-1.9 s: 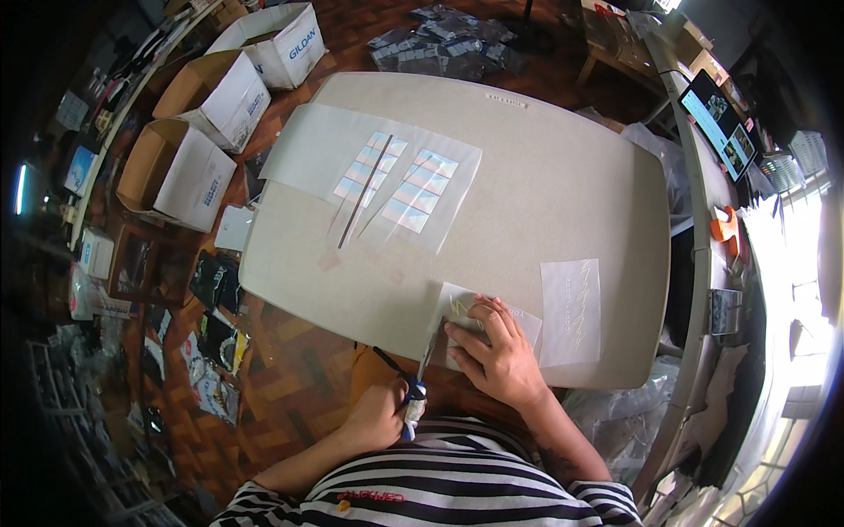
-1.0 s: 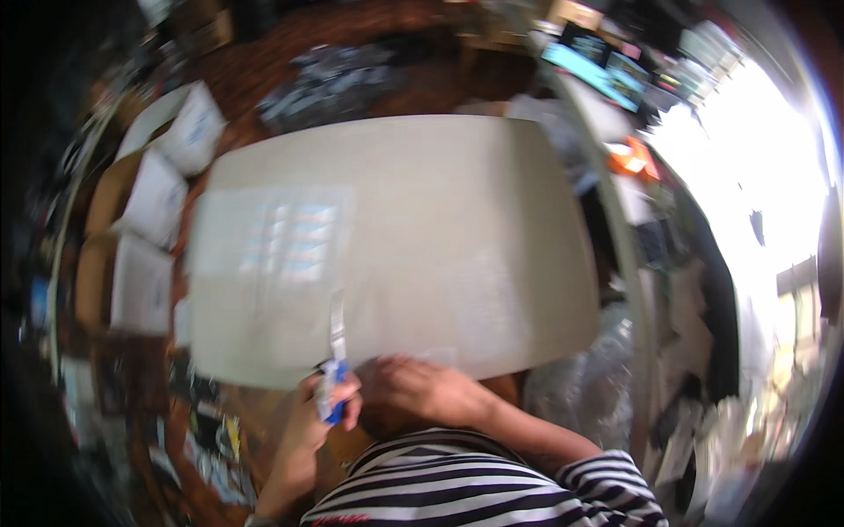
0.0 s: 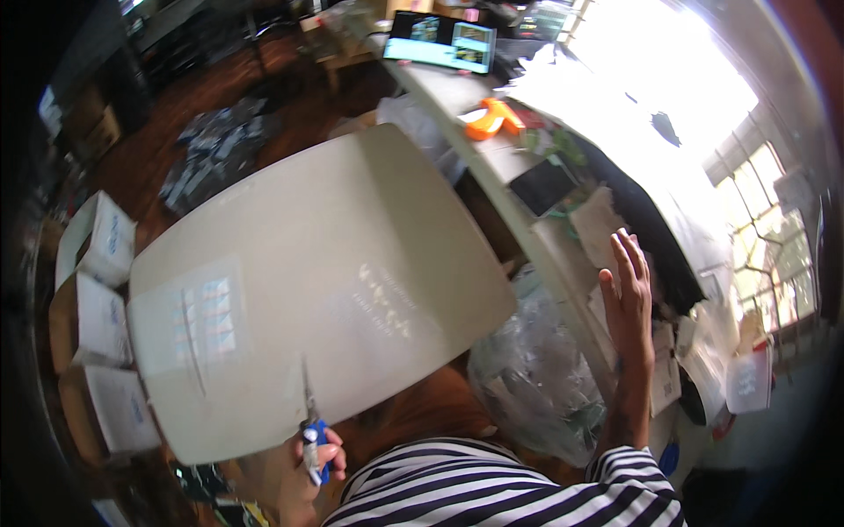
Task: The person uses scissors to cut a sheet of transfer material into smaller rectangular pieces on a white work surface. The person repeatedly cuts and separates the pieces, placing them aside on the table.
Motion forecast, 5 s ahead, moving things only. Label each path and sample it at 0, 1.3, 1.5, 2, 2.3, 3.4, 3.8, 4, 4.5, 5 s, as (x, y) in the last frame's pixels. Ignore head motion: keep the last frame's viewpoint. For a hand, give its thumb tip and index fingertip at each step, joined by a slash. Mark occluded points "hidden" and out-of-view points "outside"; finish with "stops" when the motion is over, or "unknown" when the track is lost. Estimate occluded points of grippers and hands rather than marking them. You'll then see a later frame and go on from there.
blue-handled scissors: (313, 424) (347, 448) (347, 459) (350, 449) (347, 443) (346, 447) (345, 444) (344, 443) (329, 426) (315, 401)
clear transfer piece with gold lettering: (382, 302) (326, 345) stops
left hand: (333, 448)/(334, 440) (366, 466)/(355, 476) (363, 477)/(358, 476) (368, 467)/(363, 472) (366, 463)/(358, 474) (362, 463)/(361, 469) (361, 461)/(360, 465) (357, 460)/(360, 464) (343, 440)/(345, 447) (332, 414)/(334, 424)
right hand: (599, 275)/(607, 247) (351, 386)/(327, 356) (349, 379)/(328, 350) (347, 387)/(326, 350) (347, 391)/(326, 349) (340, 392)/(324, 342) unknown

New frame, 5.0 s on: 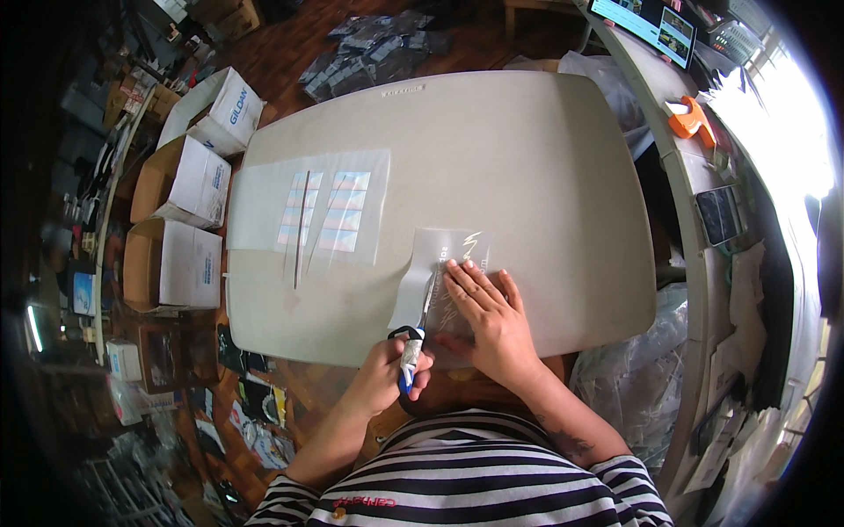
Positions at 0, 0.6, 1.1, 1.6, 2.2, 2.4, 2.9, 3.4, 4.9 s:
blue-handled scissors: (417, 335) (407, 297) (389, 406) (407, 399) (389, 417) (395, 405) (414, 390) (407, 390) (385, 341)
clear transfer piece with gold lettering: (452, 283) (474, 292) (422, 300) (397, 334) (396, 335) (394, 338) (386, 343) (415, 328) (764, 334)
left hand: (428, 355)/(424, 365) (421, 326)/(423, 325) (400, 434)/(395, 430) (417, 422)/(398, 423) (395, 439)/(391, 433) (401, 423)/(397, 429) (420, 410)/(421, 411) (419, 409)/(415, 416) (390, 389)/(401, 371)
right hand: (447, 335)/(452, 277) (451, 337)/(464, 285) (467, 351)/(462, 323) (495, 337)/(474, 324) (467, 341)/(456, 326) (468, 342)/(457, 329) (468, 343)/(451, 324) (432, 379)/(421, 336) (737, 350)/(742, 332)

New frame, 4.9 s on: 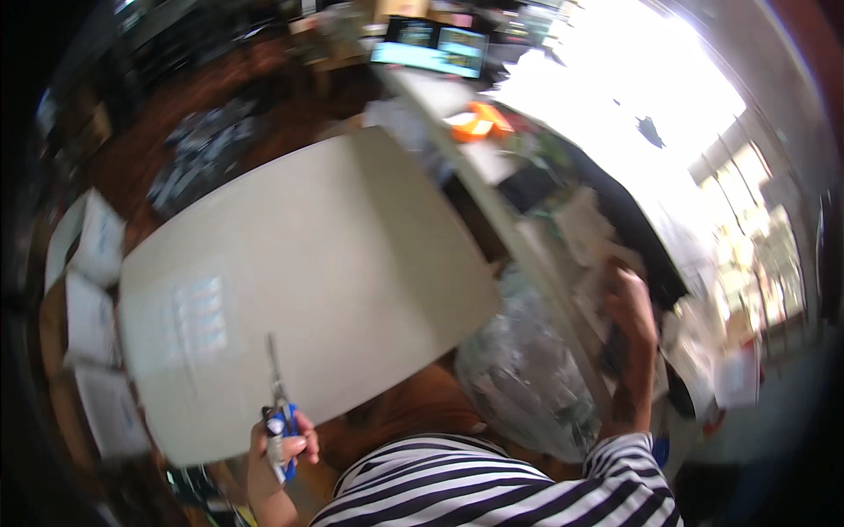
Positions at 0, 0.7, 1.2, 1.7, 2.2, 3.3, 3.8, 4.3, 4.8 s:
blue-handled scissors: (281, 408) (201, 408) (278, 422) (191, 336) (314, 373) (212, 351) (231, 350) (230, 376) (241, 393)
clear transfer piece with gold lettering: (617, 261) hidden hidden hidden hidden (665, 285) stops
transfer sheet with pale blue rectangles: (182, 323) (182, 323) (182, 323) (178, 320) (250, 350) (720, 299) (720, 360) (710, 341) hidden
wide translucent offcut strip: hidden (261, 252) (251, 336) (327, 389) hidden hidden hidden hidden hidden
thin dark offcut strip: (184, 340) (184, 340) (269, 333) (335, 381) hidden hidden hidden hidden hidden
left hand: (303, 446)/(307, 429) (214, 416)/(195, 409) (278, 431)/(255, 418) (202, 355)/(183, 351) (317, 397)/(284, 378) (222, 364)/(224, 349) (249, 366)/(250, 349) (251, 393)/(251, 379) (263, 410)/(258, 398)
right hand: (613, 285)/(610, 269) (285, 301)/(274, 264) (287, 418)/(249, 367) (368, 420)/(340, 423) (368, 363)/(366, 352) (744, 335)/(746, 324) (717, 377)/(710, 368) (686, 229)/(695, 222) (683, 210)/(682, 209)

